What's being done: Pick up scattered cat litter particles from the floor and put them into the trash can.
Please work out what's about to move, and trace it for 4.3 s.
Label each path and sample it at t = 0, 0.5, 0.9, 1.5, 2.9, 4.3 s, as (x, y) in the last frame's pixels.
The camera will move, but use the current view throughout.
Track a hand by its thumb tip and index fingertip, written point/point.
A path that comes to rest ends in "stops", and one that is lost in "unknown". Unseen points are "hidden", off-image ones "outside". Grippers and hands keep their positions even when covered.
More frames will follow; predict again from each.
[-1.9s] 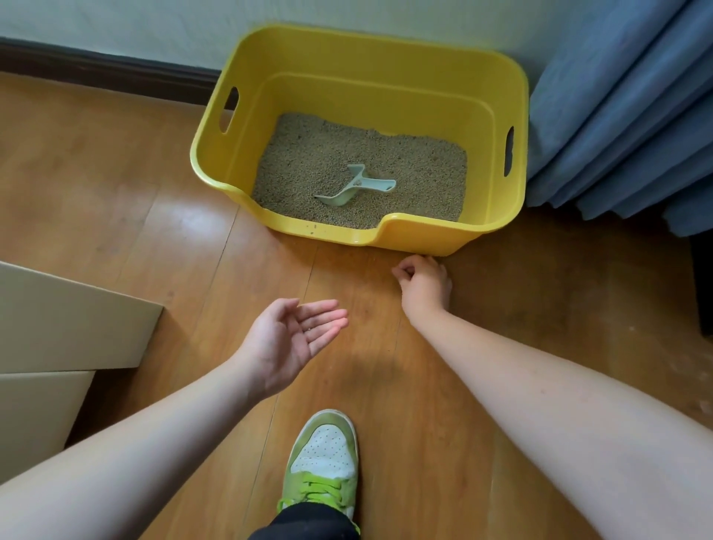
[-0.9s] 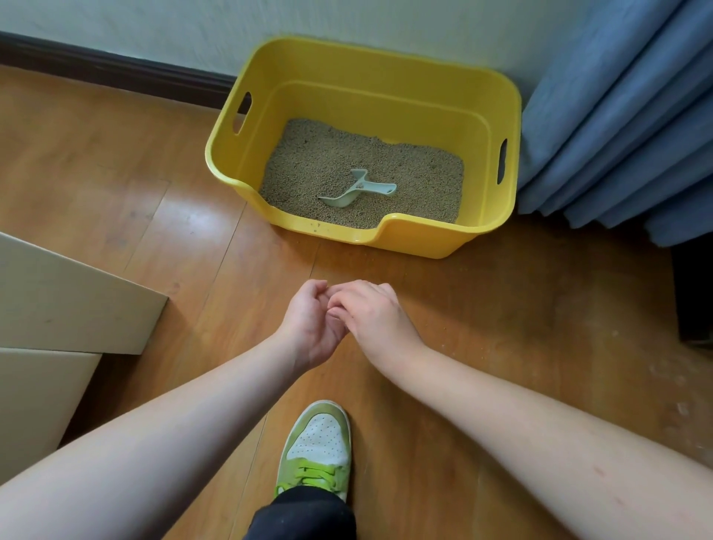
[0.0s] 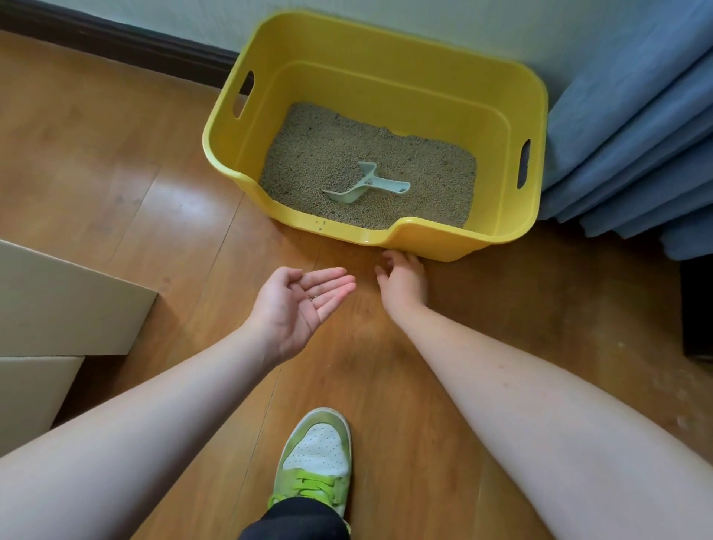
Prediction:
small bunch of cat litter granules: hidden hidden (318, 305) (284, 336) (233, 388) (310, 339)
left hand: (306, 275)/(346, 277) (284, 287)/(322, 286) (308, 287)/(343, 286) (270, 320)/(305, 316) (218, 375)/(256, 367) (300, 318)/(341, 324)
right hand: (377, 267)/(381, 260) (383, 262)/(382, 263) (345, 291)/(337, 288) (371, 267)/(373, 266) (303, 316)/(308, 318) (412, 276)/(413, 272)

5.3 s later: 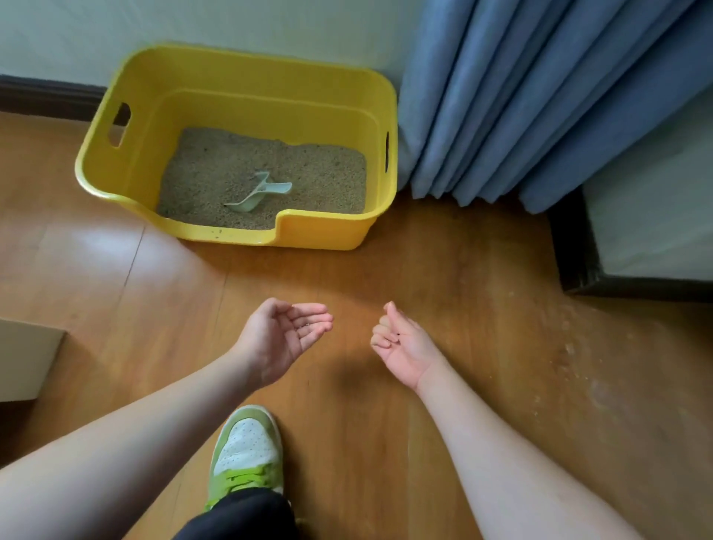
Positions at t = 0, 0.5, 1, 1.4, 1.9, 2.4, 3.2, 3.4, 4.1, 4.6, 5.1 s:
small bunch of cat litter granules: (302, 325) (388, 330) (431, 344) (460, 350) (501, 346) (500, 360) (512, 347) (514, 348) (617, 344) (582, 372) (603, 345)
left hand: (294, 309)/(328, 314) (380, 312)/(412, 327) (424, 326)/(457, 345) (454, 331)/(485, 350) (495, 323)/(528, 348) (491, 337)/(530, 363) (505, 325)/(540, 349) (507, 326)/(541, 349) (614, 325)/(644, 357) (576, 350)/(613, 378) (598, 320)/(638, 347)
right hand: (384, 307)/(388, 314) (456, 345)/(459, 349) (493, 371)/(497, 367) (601, 397)/(594, 394) (593, 379)/(594, 377) (586, 378)/(587, 378) (622, 375)/(611, 373) (627, 381)/(630, 393) (639, 379)/(631, 374) (622, 388)/(625, 374) (619, 361)/(613, 361)

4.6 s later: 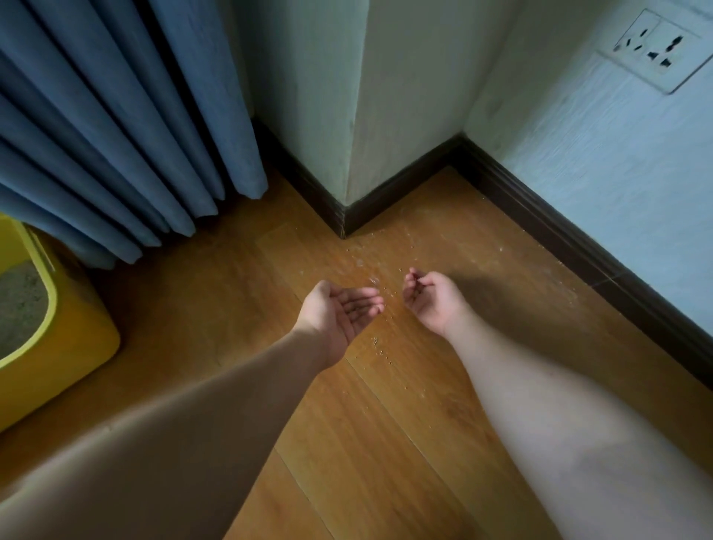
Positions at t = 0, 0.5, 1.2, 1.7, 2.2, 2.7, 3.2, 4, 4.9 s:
small bunch of cat litter granules: (358, 308) (353, 276) (336, 282) (339, 272) (333, 277) (338, 272) (353, 281) (339, 289) (351, 285)
left hand: (343, 294)/(379, 296) (335, 261)/(374, 259) (317, 266)/(357, 268) (322, 256)/(361, 257) (315, 261)/(351, 264) (324, 261)/(357, 262) (335, 268)/(370, 273) (325, 278)/(358, 281) (338, 273)/(370, 277)
right hand: (415, 284)/(409, 273) (406, 262)/(406, 264) (402, 270)/(405, 267) (402, 268)/(403, 270) (406, 267)/(403, 269) (416, 275)/(421, 278) (423, 288)/(420, 287) (401, 267)/(406, 263) (414, 243)/(407, 248)

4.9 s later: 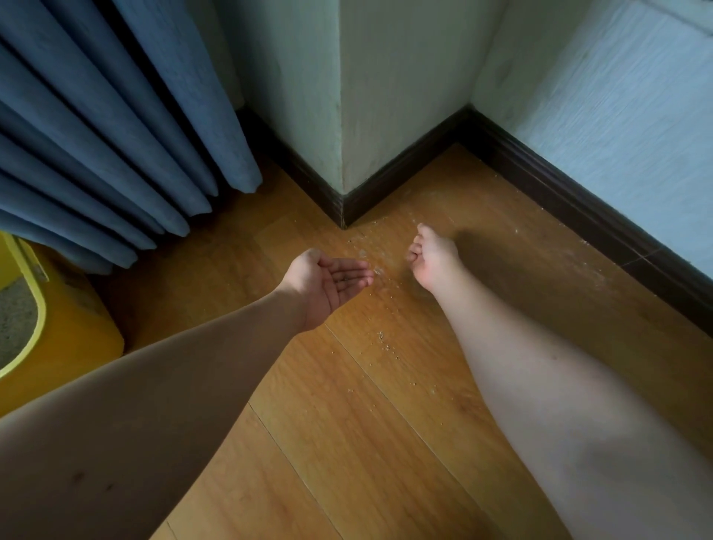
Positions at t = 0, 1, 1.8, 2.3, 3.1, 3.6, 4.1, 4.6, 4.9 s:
right hand: (418, 230)/(411, 235) (439, 240)/(432, 260) (387, 296)/(389, 299) (409, 253)/(414, 263) (416, 266)/(412, 280) (385, 278)/(388, 277) (394, 269)/(399, 270) (350, 248)/(344, 248) (402, 245)/(402, 243)

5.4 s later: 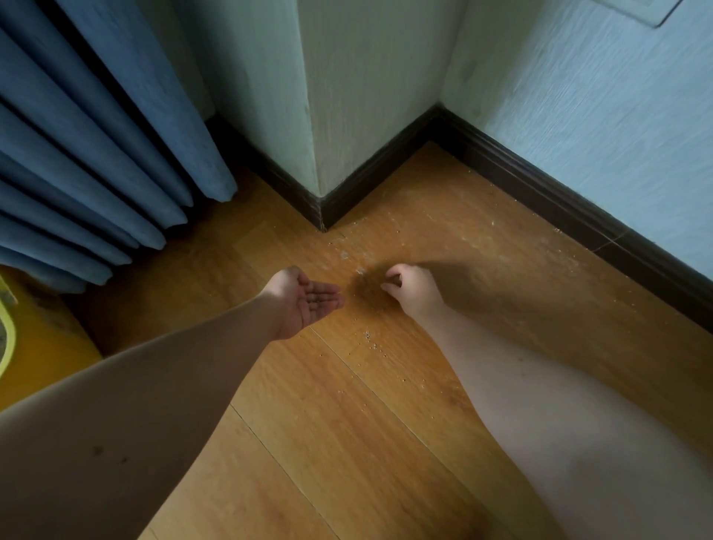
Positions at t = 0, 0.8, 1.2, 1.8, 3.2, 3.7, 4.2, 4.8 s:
small bunch of cat litter granules: (320, 302) (315, 286) (303, 282) (324, 288) (339, 281) (345, 259) outside hidden
left hand: (308, 285)/(339, 296) (302, 273)/(331, 276) (292, 268)/(323, 273) (314, 273)/(343, 282) (336, 269)/(357, 269) (333, 249)/(365, 248) outside unknown
right hand: (383, 284)/(387, 276) (324, 262)/(321, 260) (411, 240)/(394, 253) (370, 337)/(375, 335) (345, 270)/(343, 275) (390, 199)/(373, 208) outside unknown

